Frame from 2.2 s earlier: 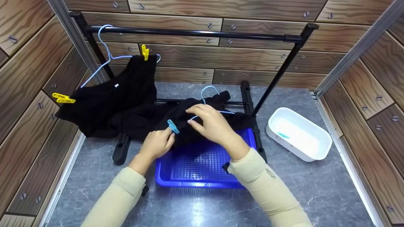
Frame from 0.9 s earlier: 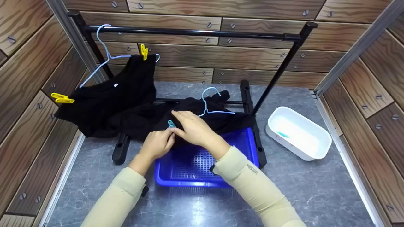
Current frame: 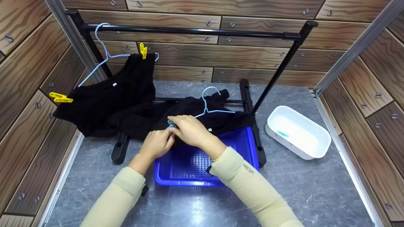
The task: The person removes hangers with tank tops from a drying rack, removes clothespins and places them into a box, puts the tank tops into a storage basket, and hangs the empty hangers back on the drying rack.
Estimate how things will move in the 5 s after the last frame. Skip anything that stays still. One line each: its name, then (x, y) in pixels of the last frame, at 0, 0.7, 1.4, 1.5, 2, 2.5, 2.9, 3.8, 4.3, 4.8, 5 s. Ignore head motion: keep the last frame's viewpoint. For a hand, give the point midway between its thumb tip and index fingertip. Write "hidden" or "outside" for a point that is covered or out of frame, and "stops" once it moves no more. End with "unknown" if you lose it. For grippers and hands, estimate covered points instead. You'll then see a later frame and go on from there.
blue clothespin: (171, 124) (172, 124) (172, 124) (172, 124) (174, 122) (178, 117) (188, 110) (236, 91) (272, 87) (303, 93) (310, 97)
black tank top: (207, 122) (206, 122) (206, 122) (206, 122) (207, 122) (211, 121) (185, 125) (192, 122) stops
right hand: (176, 126) (177, 128) (177, 126) (177, 126) (178, 123) (182, 121) (191, 115) (238, 95) (273, 90) (303, 95) (311, 98)

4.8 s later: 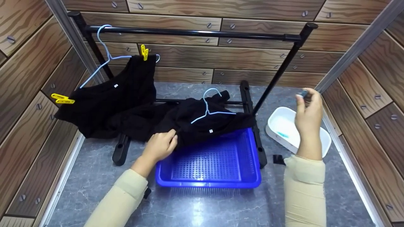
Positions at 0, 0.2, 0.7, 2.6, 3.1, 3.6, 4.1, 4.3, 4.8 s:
blue clothespin: (303, 94) (311, 99) (314, 112) hidden hidden (294, 142) stops
right hand: (304, 96) (311, 100) (314, 112) unknown

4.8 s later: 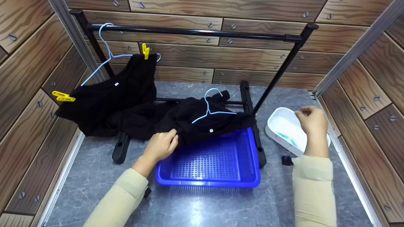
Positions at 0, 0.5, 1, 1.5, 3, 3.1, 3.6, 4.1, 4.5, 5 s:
light blue wire hanger: (208, 113) (209, 114) (209, 114) (209, 114) (208, 115) (208, 115) (205, 113) (203, 112) (200, 109) (199, 107)
left hand: (182, 139) (182, 140) (182, 140) (182, 140) (187, 131) (187, 130) (185, 129) (184, 128) (183, 126) (184, 124)
right hand: (302, 113) (290, 105) (275, 105) (256, 110) (245, 121) (244, 121) (246, 120) (252, 118) (256, 115) (259, 114)

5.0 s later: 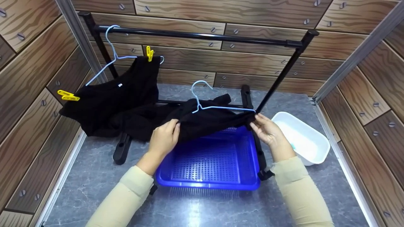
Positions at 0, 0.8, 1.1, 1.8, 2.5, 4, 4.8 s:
light blue wire hanger: (201, 110) (201, 111) (202, 113) (204, 116) (205, 116) (208, 120) (209, 124)
right hand: (260, 117) (248, 123) (247, 128) (242, 133) (250, 131) (255, 120) (250, 127)

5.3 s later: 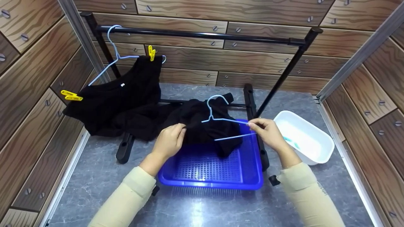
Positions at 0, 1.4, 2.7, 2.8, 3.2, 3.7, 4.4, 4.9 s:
light blue wire hanger: (211, 123) (225, 121) (229, 123) (229, 123) (230, 122) (233, 121) stops
left hand: (192, 131) (184, 129) (178, 128) (177, 127) (174, 128) (171, 132) (175, 128) (184, 123)
right hand: (253, 127) (266, 127) (268, 129) (268, 129) (270, 129) stops

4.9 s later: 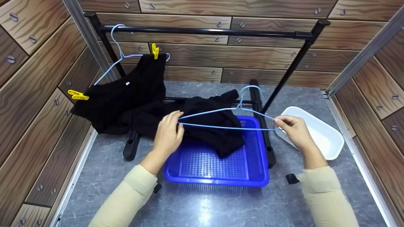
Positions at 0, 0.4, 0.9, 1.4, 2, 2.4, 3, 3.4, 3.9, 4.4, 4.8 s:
light blue wire hanger: (238, 116) (235, 117) (231, 119) (230, 119) (227, 116) (227, 116) (229, 116) (230, 117) (231, 116) (234, 103) (237, 90)
left hand: (188, 121) (194, 124) (194, 127) (193, 127) (190, 126) (189, 126) (190, 126) (192, 126) (191, 125) (192, 116) (196, 106)
right hand: (279, 124) (276, 124) (272, 125) (270, 124) (282, 106) (296, 81) (304, 52) (298, 47) (294, 47) (294, 48) unknown

